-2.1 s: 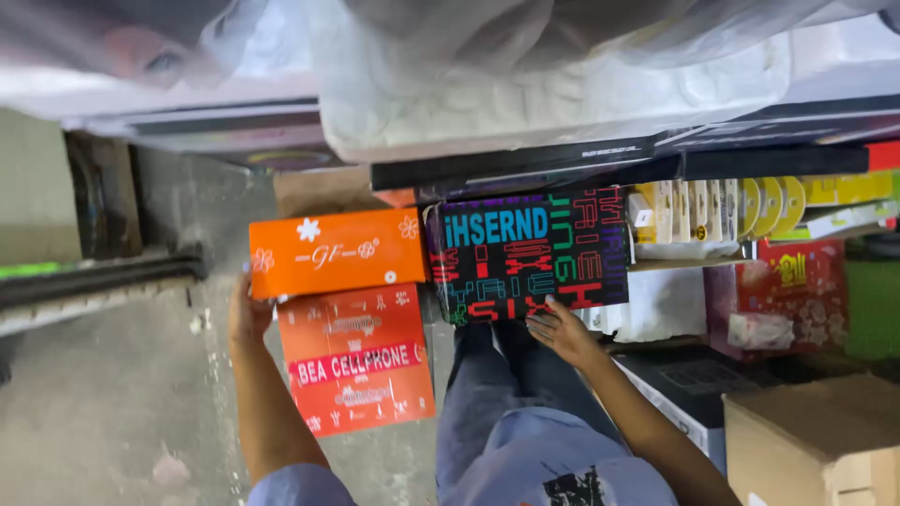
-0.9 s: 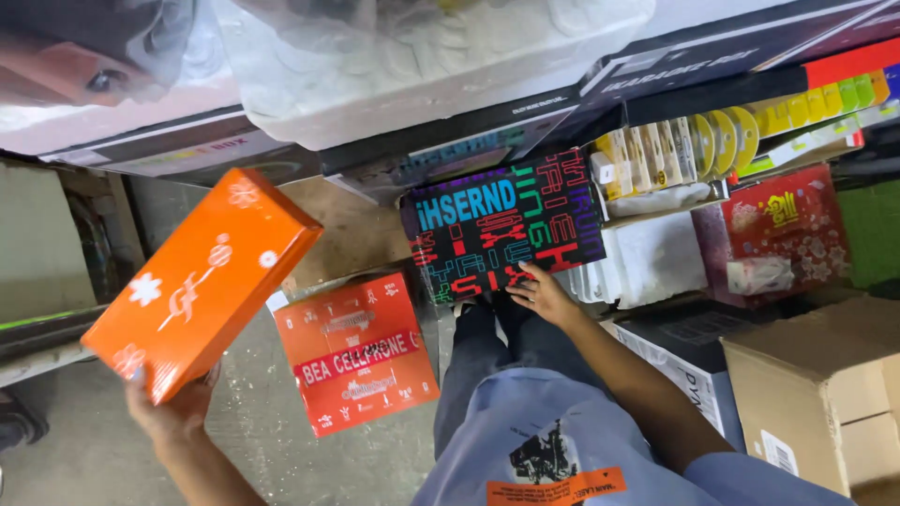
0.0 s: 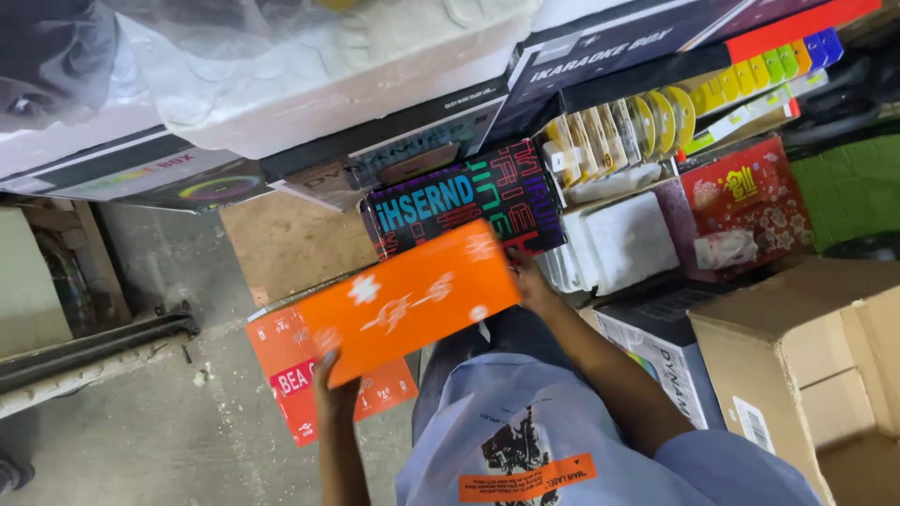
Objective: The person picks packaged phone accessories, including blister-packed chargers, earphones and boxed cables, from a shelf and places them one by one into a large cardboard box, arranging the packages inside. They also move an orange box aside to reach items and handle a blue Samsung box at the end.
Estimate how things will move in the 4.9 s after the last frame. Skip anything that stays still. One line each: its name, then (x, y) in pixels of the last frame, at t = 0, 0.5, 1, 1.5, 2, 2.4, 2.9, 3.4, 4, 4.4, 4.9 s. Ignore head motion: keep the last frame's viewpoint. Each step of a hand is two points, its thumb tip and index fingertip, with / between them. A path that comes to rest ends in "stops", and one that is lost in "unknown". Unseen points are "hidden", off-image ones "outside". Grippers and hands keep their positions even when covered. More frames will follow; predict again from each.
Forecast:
orange GF box with white flowers: (408, 302) (435, 192) (465, 213) stops
large open cardboard box: (816, 387) (816, 387) (816, 387) (816, 387) outside outside outside (631, 248) (263, 458) (285, 414) (293, 378)
left hand: (329, 356)/(337, 335) (358, 236)/(370, 223) (348, 224)/(333, 209) (562, 250)/(558, 221) (864, 333)/(877, 297) (837, 327)/(825, 315) (775, 299)/(769, 257) (501, 424)/(496, 445) outside outside outside
right hand: (511, 248)/(494, 254) (526, 236)/(506, 247) (517, 251)/(510, 251) (743, 303)/(741, 297) outside outside outside outside (263, 402)/(208, 400) (250, 348)/(210, 338) (279, 320)/(235, 311)

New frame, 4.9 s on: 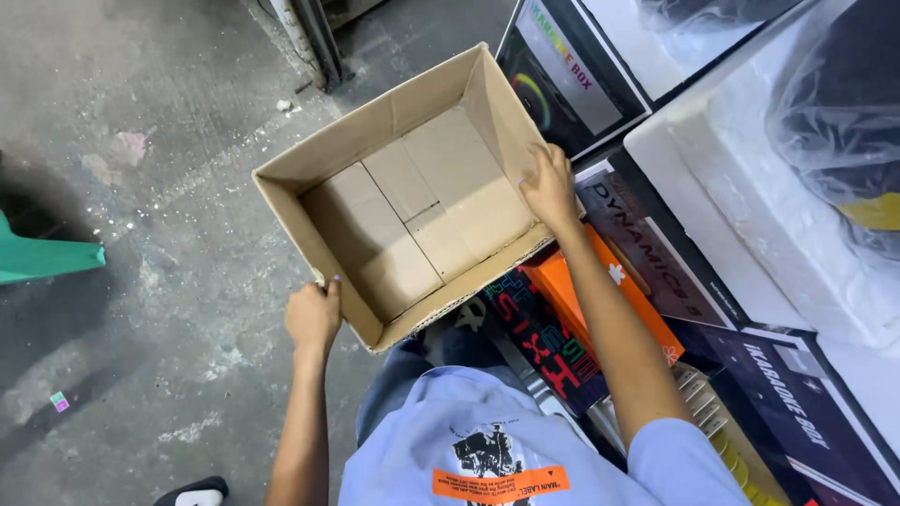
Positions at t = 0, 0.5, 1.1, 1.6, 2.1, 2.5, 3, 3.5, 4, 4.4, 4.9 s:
large open cardboard box: (415, 200) (416, 191) (435, 206) stops
yellow blister-packed charger: hidden hidden hidden (669, 385) (669, 385) (670, 395) (673, 409) (660, 415) (684, 455) (706, 466) (647, 364)
left hand: (336, 278)/(322, 296) (353, 270)/(291, 245) (496, 243)/(469, 178) (647, 377)/(673, 354) (714, 465)/(754, 456) (726, 458)/(755, 449) (762, 452)/(807, 450) (788, 462)/(810, 451) (808, 464)/(792, 451) (776, 455)/(763, 454) (656, 359)/(660, 360)
right hand: (524, 181)/(530, 142) (557, 198)/(561, 169) (679, 364)/(685, 353) (714, 458)/(722, 450) (712, 437)/(722, 442) (715, 440)/(708, 443) (713, 460)/(715, 464) (696, 462)/(698, 462) outside outside (771, 441)/(761, 435)

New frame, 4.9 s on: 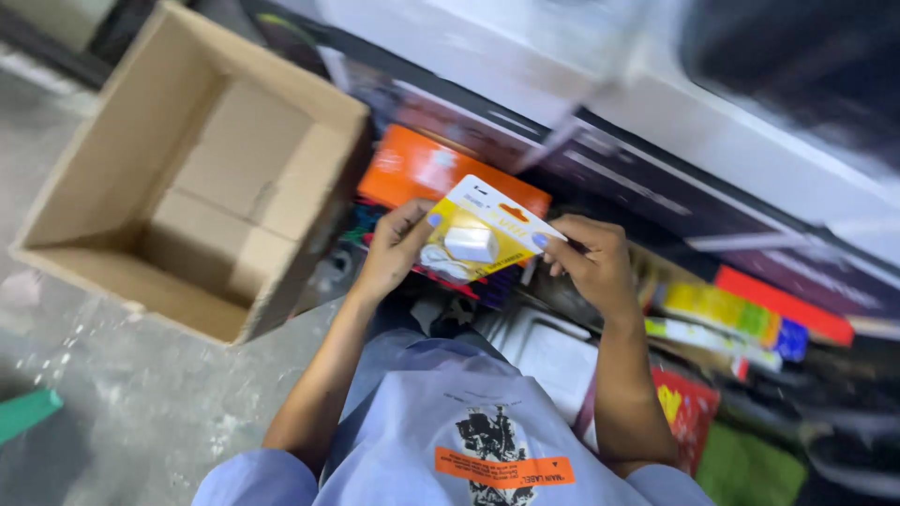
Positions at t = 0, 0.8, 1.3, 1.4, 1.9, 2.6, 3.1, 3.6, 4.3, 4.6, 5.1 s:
yellow blister-packed charger: (482, 232) (251, 119) (250, 107) (246, 104) (243, 104) (226, 86) stops
yellow blister-packed charger: (576, 241) (576, 241) (576, 241) (576, 241) (576, 241) (576, 241) (576, 241) (545, 239) (587, 250) (502, 218) (234, 128)
left hand: (438, 225)/(448, 223) (238, 164)/(223, 150) (247, 129)/(225, 117) (247, 127)/(227, 115) (253, 129)/(224, 122) (447, 202)/(457, 193) (566, 271)/(565, 249) (564, 269)/(559, 246) (573, 293)/(572, 232) (490, 266)/(473, 193) (219, 157)/(145, 121)
right hand: (546, 237)/(538, 237) (235, 101)/(237, 103) (237, 93)/(236, 95) (237, 91)/(229, 82) (250, 110)/(235, 85) (522, 218)/(520, 208) (564, 251)/(569, 238) (553, 258)/(562, 251) (631, 273)/(637, 251) (544, 240)/(543, 207) (229, 116)/(213, 91)

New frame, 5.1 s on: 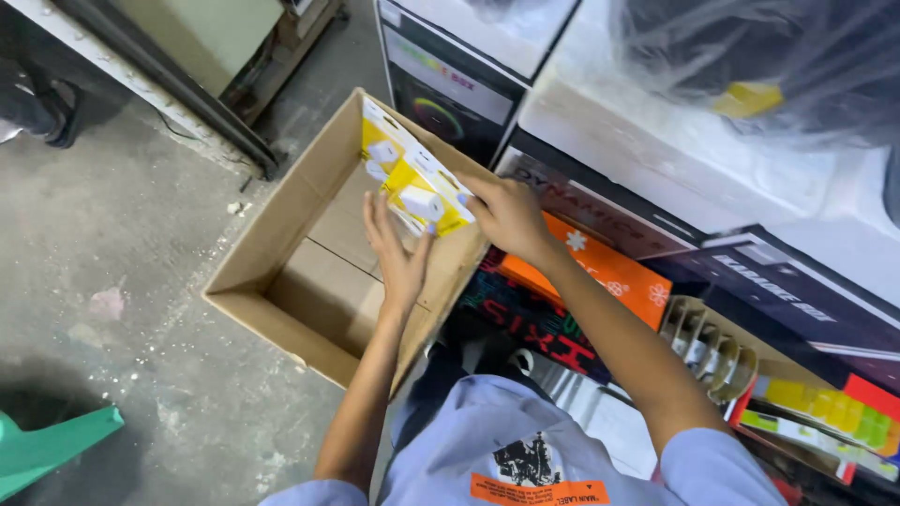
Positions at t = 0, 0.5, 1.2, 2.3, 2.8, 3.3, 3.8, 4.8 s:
yellow blister-packed charger: (425, 194) (381, 173) (380, 174) (391, 183) stops
yellow and white blister-packed accessory: outside outside outside outside outside outside (797, 382) (764, 417)
left hand: (434, 229)/(387, 190) (402, 204)/(365, 177) (396, 205)/(359, 179) (467, 248)/(461, 232) (655, 340)/(654, 341) (704, 415)/(719, 384) (686, 387)/(691, 348) (656, 400)/(646, 343)
right hand: (468, 198)/(458, 174) (402, 168)/(390, 149) (408, 198)/(422, 182) (553, 259)/(542, 249) (730, 378)/(728, 370) (752, 410)/(761, 399) (689, 370)/(692, 360) (752, 404)/(760, 403)

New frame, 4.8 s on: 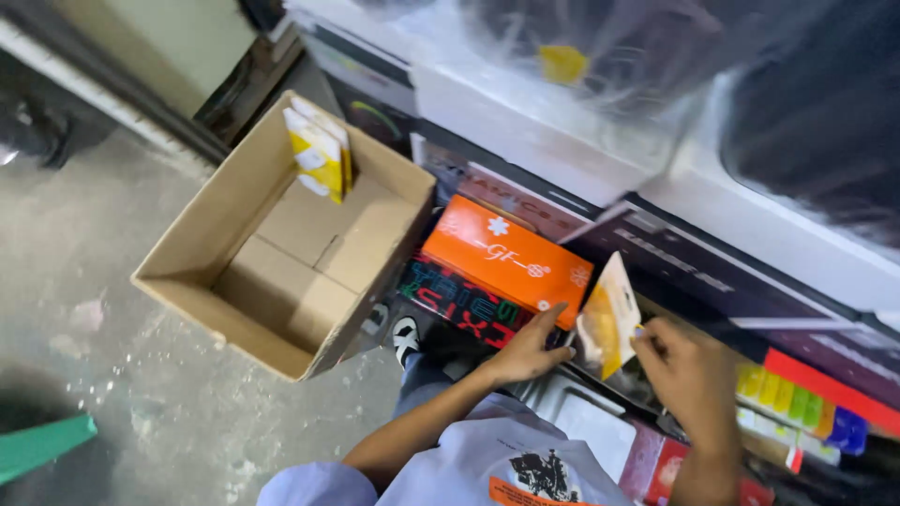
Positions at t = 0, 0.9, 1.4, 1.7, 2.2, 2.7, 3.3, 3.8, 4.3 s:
yellow and white blister-packed accessory: (609, 318) (344, 233) (342, 216) (325, 206) (321, 205) (311, 184) stops
left hand: (569, 356)/(561, 303) (342, 264)/(343, 263) (332, 240)/(334, 238) (317, 233)/(312, 227) (320, 232)/(305, 228) (320, 235)/(308, 244) (484, 283)/(488, 261) (585, 361)/(598, 357) (595, 374)/(605, 370)
right hand: (635, 337)/(645, 336) (358, 231)/(355, 228) (353, 211)/(351, 209) (340, 203)/(337, 201) (333, 198)/(331, 188) (369, 229)/(374, 232) (588, 327)/(591, 316) (614, 348)/(624, 350) (628, 358)/(636, 363)

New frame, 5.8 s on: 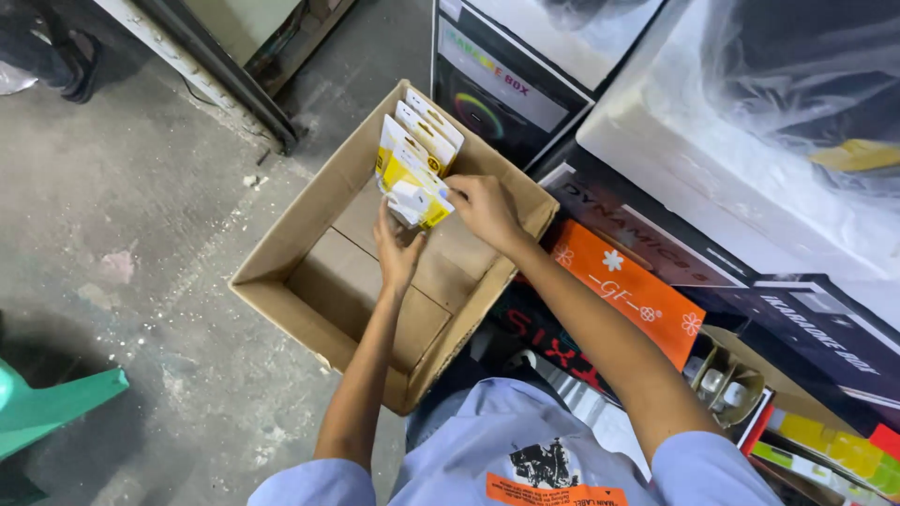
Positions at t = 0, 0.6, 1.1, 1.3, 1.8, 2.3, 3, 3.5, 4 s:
yellow blister-packed charger: (416, 190) (403, 179) (378, 157) stops
blue blister-packed Samsung charger: (684, 347) (684, 347) (684, 347) (684, 347) (684, 347) (655, 328) (706, 379) (614, 301) (411, 198)
left hand: (424, 235)/(383, 196) (408, 214)/(384, 192) (413, 216)/(392, 209) (485, 239)/(461, 215) (657, 325)/(670, 310) (696, 388)/(712, 380) (695, 405)/(702, 372) (626, 381)/(607, 280) (407, 256)/(354, 214)
right hand: (447, 192)/(446, 185) (436, 176)/(422, 166) (494, 213)/(491, 193) (594, 258)/(596, 238) (700, 381)/(714, 370) (680, 359)/(713, 335) (785, 412)/(797, 385) (701, 348)/(707, 310) (448, 217)/(441, 183)

